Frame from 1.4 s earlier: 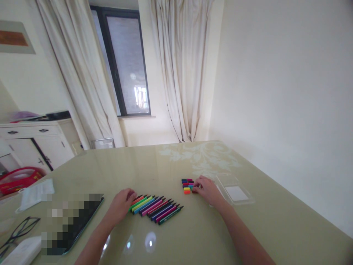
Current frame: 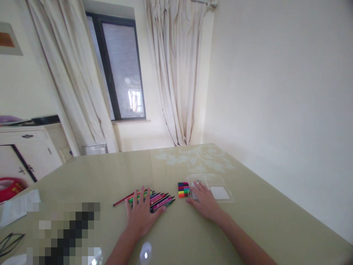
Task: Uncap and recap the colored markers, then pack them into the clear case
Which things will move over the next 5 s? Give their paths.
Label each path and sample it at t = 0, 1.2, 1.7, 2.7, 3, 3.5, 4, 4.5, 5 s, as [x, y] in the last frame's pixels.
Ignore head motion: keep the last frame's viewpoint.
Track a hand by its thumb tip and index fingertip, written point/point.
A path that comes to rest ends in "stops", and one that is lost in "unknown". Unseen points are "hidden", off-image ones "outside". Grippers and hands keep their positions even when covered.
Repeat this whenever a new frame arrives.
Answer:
orange marker: [137, 195] [137, 195] [137, 195] [139, 192] [140, 193] [152, 187] [164, 194] [168, 197] [171, 199]
left hand: [163, 206]/[149, 189] [167, 198]/[160, 185] [155, 196]/[157, 198] [134, 191]/[137, 192] [136, 193]/[138, 195] [151, 190]/[153, 188] [165, 196]/[166, 196] [169, 198]/[171, 199] [173, 200]/[175, 202]
right hand: [187, 199]/[189, 186] [190, 200]/[193, 192] [181, 196]/[179, 195] [183, 199]/[181, 201] [183, 193]/[181, 192] [183, 192]/[179, 192] [180, 192]/[178, 191] [178, 196]/[177, 194] [179, 197]/[178, 196]

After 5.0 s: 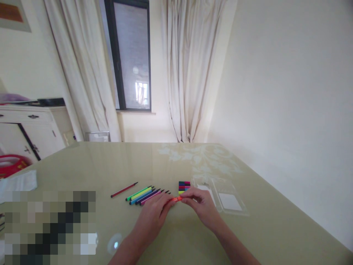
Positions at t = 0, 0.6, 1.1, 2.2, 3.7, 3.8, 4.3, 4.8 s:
orange marker: [173, 200] [179, 222] [180, 231] stops
dark green marker: hidden hidden [165, 199] [164, 202] [176, 200] [175, 200] [181, 222] [183, 227]
orange marker cap: [180, 199] [192, 213] [194, 226] stops
dark green marker cap: [181, 182] [181, 182] [181, 182] [176, 177] [184, 198] [183, 198] [188, 218] [193, 220]
left hand: [174, 201]/[176, 202] [167, 203]/[168, 203] [160, 200]/[162, 200] [164, 201]/[165, 201] [174, 201]/[175, 201] [174, 201]/[175, 201] [178, 227]/[178, 224] [147, 189]/[149, 190]
right hand: [182, 198]/[180, 197] [188, 215]/[188, 214] [189, 194]/[187, 195] [179, 177]/[177, 179] [181, 199]/[182, 199] [181, 199]/[181, 199] [188, 194]/[186, 195] [189, 196]/[186, 196]

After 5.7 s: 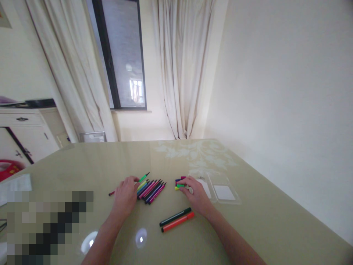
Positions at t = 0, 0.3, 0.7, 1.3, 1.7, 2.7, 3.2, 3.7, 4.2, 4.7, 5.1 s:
orange marker: [176, 223] [176, 223] [176, 223] [176, 223] [176, 223] [176, 223] [176, 223] [176, 223] [176, 223] [182, 231] [183, 230]
dark green marker: [175, 217] [175, 217] [175, 217] [175, 217] [175, 217] [175, 217] [175, 217] [175, 217] [175, 217] [180, 226] [180, 226]
bright green marker: [141, 180] [163, 189] [169, 191] [172, 206] [176, 215] [174, 215] [174, 215] [174, 215] [174, 215] [183, 219] [177, 222]
yellow marker: [141, 185] [141, 185] [141, 185] [141, 185] [141, 185] [165, 186] [170, 189] [172, 191] [175, 212] [178, 216] [174, 219]
orange marker cap: [191, 215] [191, 215] [191, 215] [191, 215] [191, 215] [191, 215] [191, 215] [191, 215] [191, 215] [196, 223] [198, 222]
dark green marker cap: [188, 210] [188, 210] [188, 210] [188, 210] [188, 210] [188, 210] [188, 210] [188, 210] [188, 210] [193, 219] [194, 218]
bright green marker cap: [180, 185] [180, 184] [179, 188] [182, 202] [186, 211] [187, 211] [187, 211] [187, 211] [187, 211] [190, 215] [190, 215]
yellow marker cap: [177, 188] [177, 188] [177, 188] [177, 188] [177, 190] [180, 181] [180, 186] [179, 189] [184, 208] [187, 212] [187, 212]
left hand: [138, 183]/[139, 183] [162, 190]/[165, 188] [167, 193]/[169, 193] [173, 205]/[173, 208] [180, 221]/[178, 218] [161, 187]/[164, 186] [166, 191]/[169, 190] [169, 193]/[173, 193] [181, 219]/[177, 210] [182, 215]/[177, 209] [122, 185]/[123, 182]
right hand: [180, 187]/[177, 185] [181, 185]/[179, 183] [178, 189]/[176, 187] [183, 185]/[180, 187] [179, 192]/[176, 190] [183, 182]/[179, 181] [181, 185]/[178, 183] [180, 188]/[178, 188] [187, 188]/[185, 189] [180, 177]/[179, 181] [179, 177]/[178, 179]

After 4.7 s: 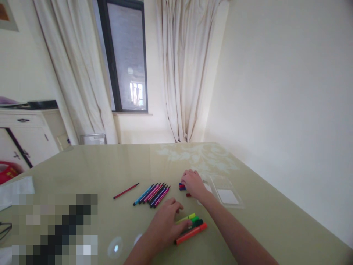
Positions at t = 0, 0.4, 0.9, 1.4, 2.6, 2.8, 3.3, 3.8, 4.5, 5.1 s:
bright green marker: [190, 222] [182, 227] stops
dark blue marker: [158, 196] [158, 196] [158, 196] [158, 196] [172, 193] [178, 193] [179, 199] [187, 208] [181, 217] [181, 217]
brown marker: [126, 191] [128, 189] [133, 189] [132, 191] stops
magenta marker: [162, 197] [162, 197] [162, 197] [162, 197] [162, 197] [162, 197] [162, 197] [177, 206] [164, 199] [167, 199]
dark blue marker cap: [181, 183] [179, 180] [188, 188] [188, 189] [185, 188] [187, 190] [188, 197] [196, 201] [192, 211] [192, 211]
left hand: [187, 219]/[182, 213] [126, 187]/[126, 185] [130, 190]/[130, 190] [152, 190]/[153, 192] [169, 195]/[170, 195] [171, 196]/[175, 195] [177, 199]/[180, 202] [174, 208]/[174, 208] [163, 200]/[164, 201] [141, 192]/[142, 193]
right hand: [183, 181]/[182, 184] [182, 181]/[181, 182] [190, 190]/[187, 188] [189, 190]/[185, 188] [189, 188]/[186, 186] [188, 190]/[184, 188] [187, 198]/[187, 196] [196, 201]/[195, 200] [183, 190]/[181, 190] [184, 188]/[182, 188]

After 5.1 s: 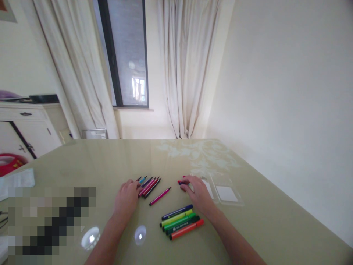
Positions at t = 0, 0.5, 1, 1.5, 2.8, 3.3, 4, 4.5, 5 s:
dark purple marker: [143, 185] [166, 186] [172, 189] [175, 206] [176, 209] stops
brown marker: [130, 186] [130, 186] [130, 186] [130, 186] [167, 185] [167, 188] [169, 190] [174, 206] [174, 206]
dark purple marker cap: [183, 183] [183, 182] [182, 186] [187, 202] stops
brown marker cap: [187, 190] [187, 190] [186, 189] [184, 189] [187, 178] [183, 182] [181, 186] [185, 201] [185, 201]
left hand: [139, 186]/[140, 188] [162, 187]/[164, 187] [166, 190]/[168, 190] [174, 207]/[175, 209] [165, 188]/[168, 187] [167, 189]/[169, 188] [169, 191]/[173, 190] [166, 195]/[168, 199] [149, 186]/[151, 189]
right hand: [182, 184]/[180, 184] [184, 181]/[181, 181] [182, 185]/[179, 184] [184, 186]/[182, 189] [186, 180]/[185, 177] [187, 180]/[187, 177] [181, 186]/[179, 185] [184, 183]/[182, 181] [181, 186]/[179, 187]

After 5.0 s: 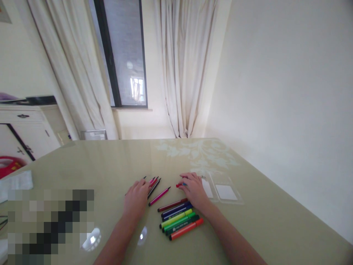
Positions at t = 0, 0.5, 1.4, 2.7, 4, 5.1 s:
red marker: [151, 183] [165, 184] [170, 191] [172, 202] stops
light blue marker: [135, 186] [135, 186] [135, 186] [167, 184] [171, 195] [171, 195]
magenta marker: [159, 196] [159, 196] [159, 196] [159, 196] [161, 194] [168, 190]
red marker cap: [179, 185] [183, 179] [181, 186] [183, 197] stops
left hand: [148, 187]/[150, 189] [160, 185]/[162, 185] [168, 192]/[171, 192] [161, 186]/[164, 183] [160, 190]/[161, 194] [167, 191]/[167, 192]
right hand: [179, 185]/[178, 186] [184, 179]/[182, 178] [181, 182]/[179, 182] [184, 181]/[182, 180] [186, 183]/[183, 183] [182, 182]/[180, 182]

